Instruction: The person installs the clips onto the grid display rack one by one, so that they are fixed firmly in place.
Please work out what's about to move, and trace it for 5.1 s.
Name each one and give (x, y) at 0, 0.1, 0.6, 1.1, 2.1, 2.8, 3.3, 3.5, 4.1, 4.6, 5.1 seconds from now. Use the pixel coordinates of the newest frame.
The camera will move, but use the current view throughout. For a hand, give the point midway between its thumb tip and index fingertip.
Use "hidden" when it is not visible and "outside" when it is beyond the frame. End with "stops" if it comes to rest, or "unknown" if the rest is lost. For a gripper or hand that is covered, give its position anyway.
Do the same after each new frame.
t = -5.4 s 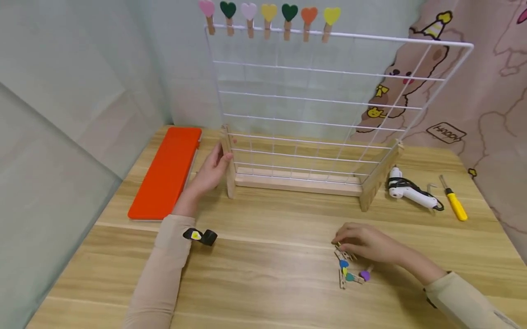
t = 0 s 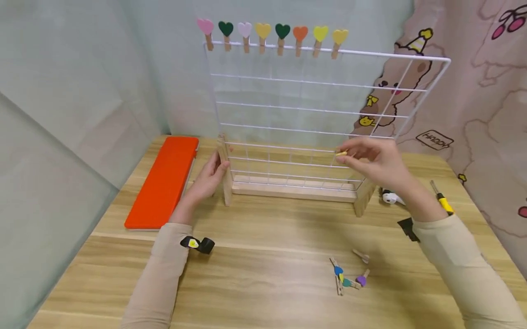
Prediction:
golden yellow heart clip: (341, 154) (349, 135) (366, 28) (361, 37) (356, 43) stops
white heart clip: (361, 256) (361, 256) (361, 256) (361, 256) (361, 256) (361, 256) (361, 250) (361, 252) (358, 205) (379, 95) (393, 36)
right hand: (332, 158) (340, 136) (365, 20) (355, 29) (356, 83) (353, 252) (350, 257) (353, 258) (350, 205) (385, 96) (402, 21)

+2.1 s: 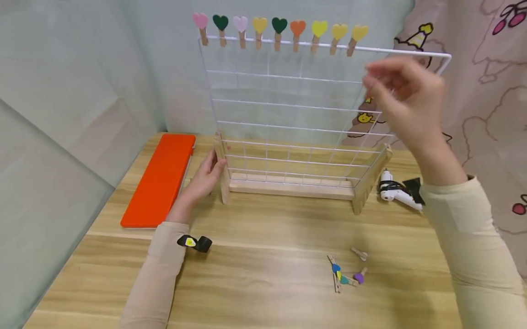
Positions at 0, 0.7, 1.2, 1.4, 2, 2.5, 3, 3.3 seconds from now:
white heart clip: (359, 253) (359, 253) (359, 250) (359, 252) (357, 205) (379, 92) (394, 30) hidden
right hand: (356, 80) (350, 251) (348, 256) (351, 257) (348, 204) (384, 93) (403, 15) unknown

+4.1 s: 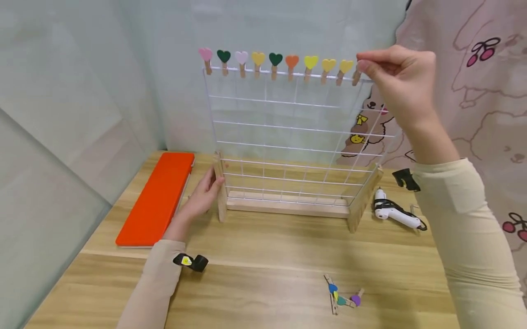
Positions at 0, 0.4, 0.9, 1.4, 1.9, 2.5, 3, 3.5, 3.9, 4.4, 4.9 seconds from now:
blue heart clip: (331, 284) (331, 284) (331, 284) (331, 284) (332, 283) (328, 266) (366, 154) (423, 54) (396, 58) (391, 61) (381, 69)
right hand: (352, 60) (349, 61) (363, 105) (319, 241) (319, 284) (320, 270) (355, 153) (412, 50) (393, 55) (387, 53) (372, 67)

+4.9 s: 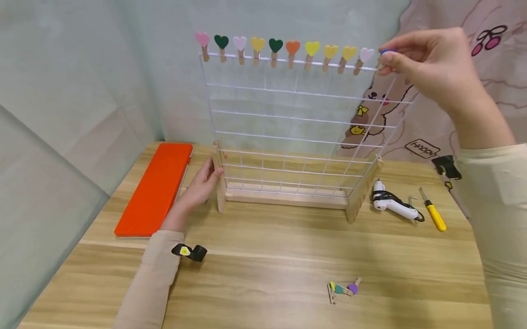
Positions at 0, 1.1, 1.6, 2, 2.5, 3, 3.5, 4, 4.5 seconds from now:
purple heart clip: (354, 287) (354, 287) (356, 286) (353, 282) (357, 235) (381, 159) (407, 95) (408, 56) (400, 60)
right hand: (376, 55) (337, 257) (345, 291) (344, 285) (344, 238) (369, 161) (403, 88) (407, 47) (395, 55)

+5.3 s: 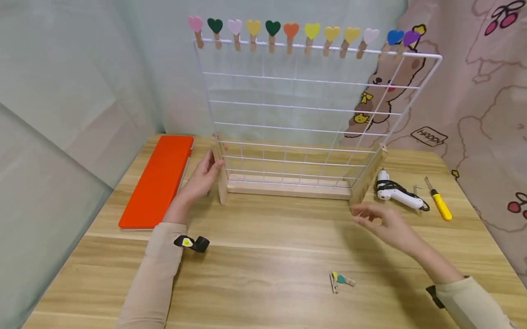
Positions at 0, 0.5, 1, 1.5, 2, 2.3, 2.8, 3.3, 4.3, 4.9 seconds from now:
teal heart clip: (345, 281) (345, 281) (342, 272) (360, 194) (425, 86) (448, 37) (430, 41) (421, 48) (425, 46) (425, 46)
right hand: (345, 215) (334, 279) (333, 275) (348, 198) (417, 79) (439, 32) (430, 26) (421, 36) (320, 246) (320, 284)

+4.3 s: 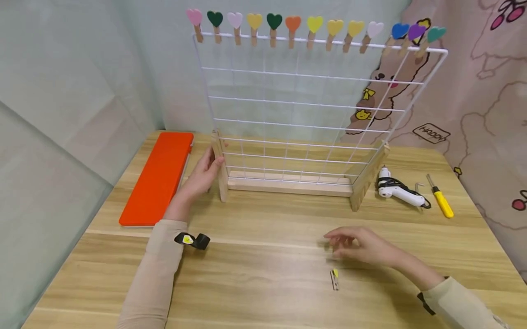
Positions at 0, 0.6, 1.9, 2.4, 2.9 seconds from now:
bright yellow heart clip: (334, 280) (332, 281) (396, 131) (469, 37) (459, 38)
right hand: (322, 245) (322, 284) (395, 126) (476, 23) (466, 21)

